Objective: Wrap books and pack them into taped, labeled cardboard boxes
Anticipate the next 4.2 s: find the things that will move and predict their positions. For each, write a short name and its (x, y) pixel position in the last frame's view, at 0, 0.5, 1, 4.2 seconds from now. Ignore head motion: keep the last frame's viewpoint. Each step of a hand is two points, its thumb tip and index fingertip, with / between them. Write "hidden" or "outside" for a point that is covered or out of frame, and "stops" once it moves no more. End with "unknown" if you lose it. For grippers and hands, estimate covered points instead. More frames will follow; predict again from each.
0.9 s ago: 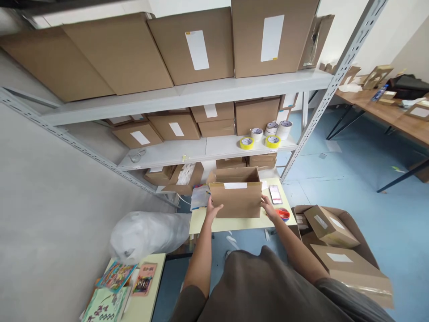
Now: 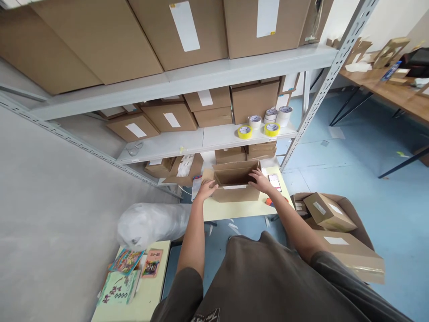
plastic-wrapped colorful books: (196, 188) (196, 188) (196, 188) (183, 191)
left hand: (219, 185)/(215, 179) (224, 203)/(218, 189) (223, 197)/(220, 189) (174, 202)/(175, 198)
right hand: (247, 183)/(247, 174) (248, 197)/(252, 176) (246, 184)/(250, 171) unknown

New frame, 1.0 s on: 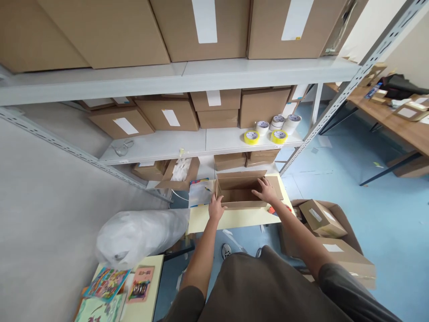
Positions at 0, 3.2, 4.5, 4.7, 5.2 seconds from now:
plastic-wrapped colorful books: (200, 192) (182, 200) (243, 184) (244, 187) (244, 194)
left hand: (226, 206)/(223, 197) (173, 213)/(173, 208) (255, 202)/(251, 204) (238, 200)/(237, 203) (210, 198)/(208, 196)

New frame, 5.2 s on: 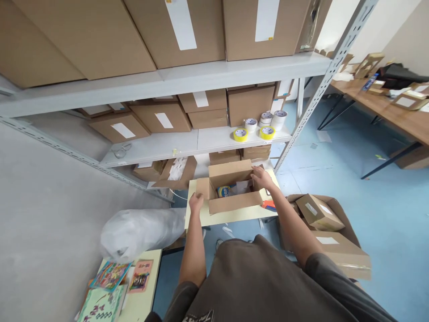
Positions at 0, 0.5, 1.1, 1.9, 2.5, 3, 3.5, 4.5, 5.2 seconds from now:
blue and orange tape dispenser: (269, 206) (269, 206) (269, 206) (269, 206) (269, 206) (269, 206) (271, 201) (252, 177) (234, 184)
left hand: (202, 193)/(200, 192) (222, 217)/(221, 196) (216, 191)/(207, 185) (212, 168)/(208, 166) (215, 183)/(209, 179) (216, 181)/(208, 179) (217, 179)/(205, 179) (219, 180)/(207, 179) (214, 181)/(208, 178)
right hand: (251, 175)/(250, 167) (264, 184)/(267, 175) (252, 189)/(252, 184) (253, 187)/(261, 176) (252, 188)/(252, 181) (262, 185)/(264, 175) (274, 205)/(272, 201) (251, 182)/(254, 177) (234, 187)/(240, 185)

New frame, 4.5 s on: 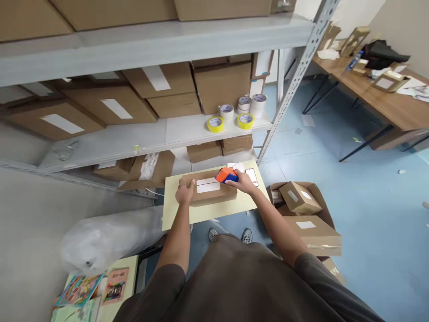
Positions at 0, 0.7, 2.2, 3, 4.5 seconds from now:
blue and orange tape dispenser: (227, 176) (215, 183) (213, 182) (214, 179) (211, 182)
left hand: (194, 180)/(181, 179) (187, 182)/(181, 178) (191, 178)/(199, 183) (193, 180)/(195, 182) (184, 191)/(183, 191)
right hand: (227, 181)/(231, 175) (209, 188)/(216, 184) (207, 189)/(215, 184) (210, 180)/(221, 180) (204, 182)/(214, 181)

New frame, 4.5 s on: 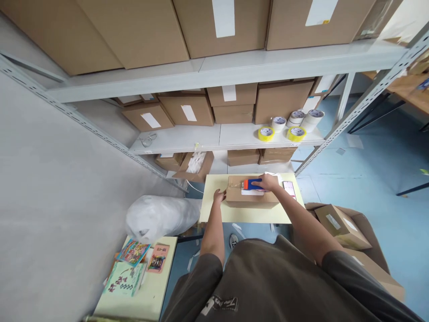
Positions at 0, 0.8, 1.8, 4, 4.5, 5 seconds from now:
brown cardboard box: (252, 192) (253, 193) (228, 189) (226, 191) (243, 196) (241, 194)
blue and orange tape dispenser: (252, 184) (257, 186) (234, 177) (225, 183) (235, 191) (301, 194)
left hand: (227, 187)/(225, 188) (236, 184)/(231, 187) (205, 179)/(206, 183) (207, 177)/(207, 176) (222, 188)/(221, 186) unknown
right hand: (251, 182)/(258, 184) (259, 184)/(265, 185) (233, 173)/(245, 178) (226, 182)/(234, 184) (233, 192)/(241, 192) (298, 193)/(311, 196)

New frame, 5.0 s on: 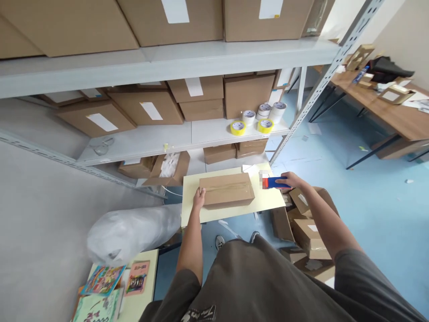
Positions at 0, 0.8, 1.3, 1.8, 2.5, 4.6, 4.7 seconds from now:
brown cardboard box: (224, 191) (221, 189) (216, 191) (212, 193) (208, 190) (219, 182) (218, 182)
blue and orange tape dispenser: (275, 182) (259, 179) (231, 183) (200, 187) (249, 177) (253, 194) (253, 194)
right hand: (273, 181)/(283, 182) (257, 177)/(266, 180) (225, 180)/(238, 182) (193, 188)/(203, 187) (246, 173)/(249, 169) (231, 195)/(237, 188) (233, 192)/(239, 186)

